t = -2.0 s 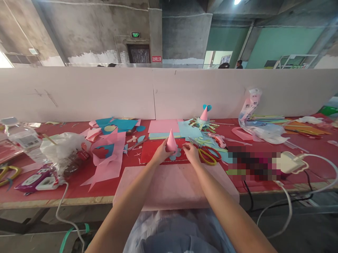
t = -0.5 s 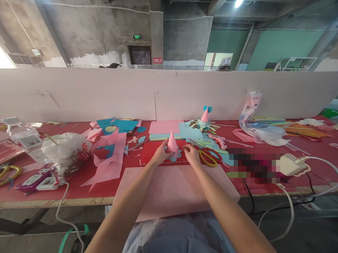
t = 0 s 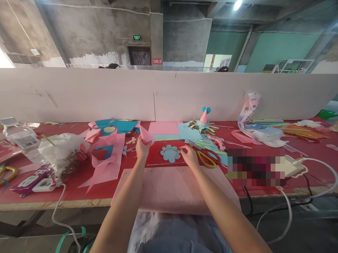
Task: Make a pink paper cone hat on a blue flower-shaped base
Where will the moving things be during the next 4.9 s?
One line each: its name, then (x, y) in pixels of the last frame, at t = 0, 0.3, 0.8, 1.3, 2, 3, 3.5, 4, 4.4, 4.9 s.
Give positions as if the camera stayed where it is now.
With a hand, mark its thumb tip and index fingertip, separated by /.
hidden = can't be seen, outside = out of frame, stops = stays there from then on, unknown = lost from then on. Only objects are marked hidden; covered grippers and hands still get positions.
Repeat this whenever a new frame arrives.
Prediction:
pink paper cone: (146, 136) (133, 136) stops
light blue paper flower: (170, 153) (170, 153) (170, 153) (171, 152) (170, 151) (175, 147) (174, 144) (169, 143) (169, 144) (169, 147)
left hand: (150, 142)/(144, 134) (137, 143)/(130, 138) (152, 139)/(148, 132) (168, 154)/(169, 150) (165, 151)/(166, 145) (167, 150)/(168, 143) (166, 147)/(167, 145) (167, 145)/(164, 140) (169, 147)/(168, 143) (170, 150)/(169, 152)
right hand: (183, 150)/(180, 149) (182, 150)/(179, 150) (171, 158)/(172, 153) (173, 155)/(174, 153) (175, 154)/(175, 151) (183, 143)/(183, 148) (183, 143)/(181, 146) (177, 148)/(177, 148) (176, 150)/(176, 152) (173, 153)/(172, 151)

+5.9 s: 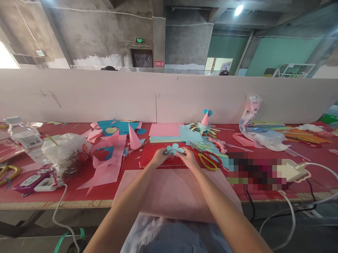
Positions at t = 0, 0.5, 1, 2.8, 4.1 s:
light blue paper flower: (174, 150) (173, 149) (172, 148) (170, 144) (160, 120)
yellow and red handled scissors: (206, 159) (206, 159) (205, 157) hidden (179, 157)
left hand: (173, 154)/(172, 154) (172, 152)/(170, 152) (172, 151)/(170, 151) (171, 148)/(170, 149) (160, 125)/(160, 124)
right hand: (176, 152)/(179, 153) (200, 152)/(197, 150) (208, 160)/(210, 160) unknown

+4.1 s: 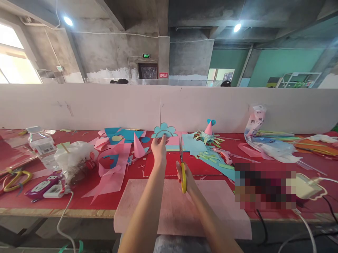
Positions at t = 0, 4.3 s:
light blue paper flower: (164, 131) (173, 141)
left hand: (165, 135)/(164, 134) (177, 145)/(177, 148)
right hand: (176, 162)/(179, 169) (180, 164)/(179, 162)

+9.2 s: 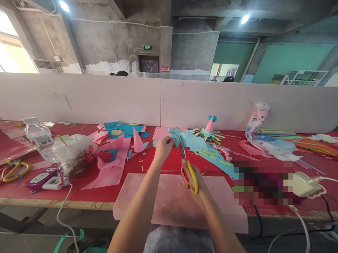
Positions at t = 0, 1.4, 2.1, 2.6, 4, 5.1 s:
light blue paper flower: (177, 137) (179, 140) (179, 141) (178, 140) (178, 143) (179, 145)

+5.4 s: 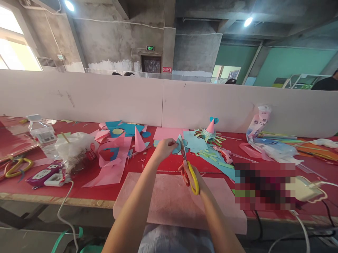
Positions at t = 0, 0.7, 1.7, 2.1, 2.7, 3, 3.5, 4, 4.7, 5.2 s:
light blue paper flower: (180, 145) (179, 147) (178, 149) (177, 149) (176, 149) (174, 151) (173, 167) (173, 167) (176, 169) (178, 166)
yellow and red handled scissors: (188, 168) (187, 168) (188, 169) (188, 169) (188, 169) (187, 169) (187, 171) (196, 166) (196, 166) (199, 166)
light blue paper center cutout: hidden hidden hidden hidden hidden hidden (168, 151) (148, 154) (138, 157) (138, 157)
left hand: (177, 144)/(176, 149) (176, 144)/(173, 148) (178, 145)/(177, 150) (178, 145)/(175, 150) (176, 145)/(172, 149) (173, 146)/(171, 149) (171, 149)/(169, 152) (151, 152)/(152, 152) (175, 161)/(175, 160) (173, 168)/(173, 168)
right hand: (183, 161)/(180, 170) (182, 162)/(181, 172) (183, 161)/(180, 171) (183, 162)/(183, 173) (182, 163)/(183, 174) (181, 163)/(184, 176) (181, 165)/(185, 177) (189, 162)/(198, 170) (196, 166)/(199, 165) (200, 166)/(199, 164)

